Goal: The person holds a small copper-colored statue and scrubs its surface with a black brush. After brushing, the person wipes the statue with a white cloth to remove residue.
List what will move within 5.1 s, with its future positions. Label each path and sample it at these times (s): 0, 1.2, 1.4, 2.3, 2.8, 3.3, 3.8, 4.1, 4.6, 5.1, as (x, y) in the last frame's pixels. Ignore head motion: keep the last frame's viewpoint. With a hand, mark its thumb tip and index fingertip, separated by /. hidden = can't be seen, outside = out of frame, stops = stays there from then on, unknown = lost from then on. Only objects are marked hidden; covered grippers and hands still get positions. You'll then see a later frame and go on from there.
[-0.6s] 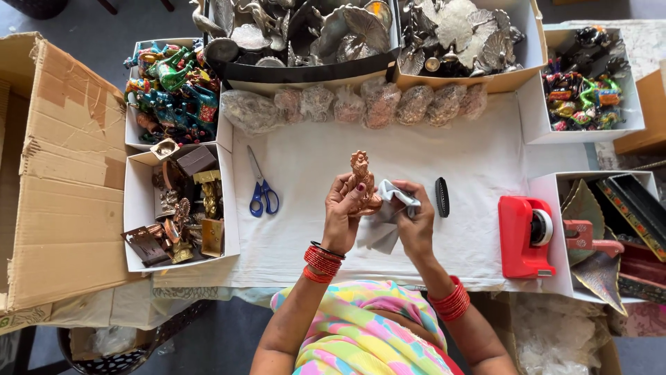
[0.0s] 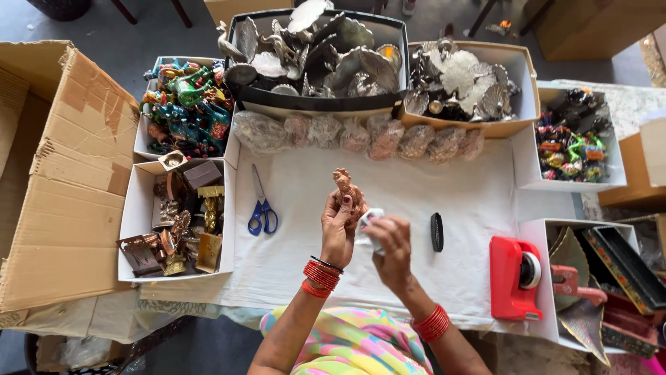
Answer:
small copper-colored statue: (348, 195) (353, 181) (358, 182) (366, 179) (371, 190) (372, 191) (372, 199) (383, 196) (378, 198) (368, 188)
white wiping cloth: (370, 227) (359, 217) (361, 217) (383, 215) (387, 221) (376, 221) (386, 214) (377, 219) (394, 210) (375, 209)
left hand: (345, 197)/(350, 190) (346, 181)/(356, 170) (347, 180)/(357, 170) (357, 183)/(363, 172) (360, 188)/(367, 182) (364, 196)/(367, 185) (359, 197)/(365, 198) (371, 197)/(379, 194) (363, 197)/(371, 194) (357, 199)/(367, 187)
right hand: (375, 237)/(369, 227) (372, 217)/(365, 197) (370, 215)/(373, 196) (386, 218)/(384, 205) (393, 224)/(388, 210) (384, 235)/(377, 222) (388, 224)/(382, 211) (384, 231)/(374, 221) (394, 211)/(391, 196) (380, 219)/(373, 204)

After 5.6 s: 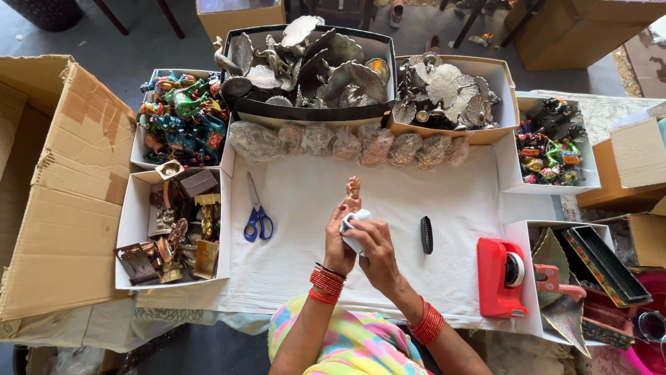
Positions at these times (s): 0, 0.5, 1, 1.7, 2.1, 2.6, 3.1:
white wiping cloth: (354, 227) (361, 226) (374, 221) (370, 220) (373, 216) (364, 218) (364, 226)
right hand: (367, 240)/(354, 226) (369, 239)/(360, 226) (380, 232)/(373, 214) (375, 234)/(367, 214) (381, 231)/(372, 209) (375, 238)/(360, 217) (375, 238)/(362, 215)

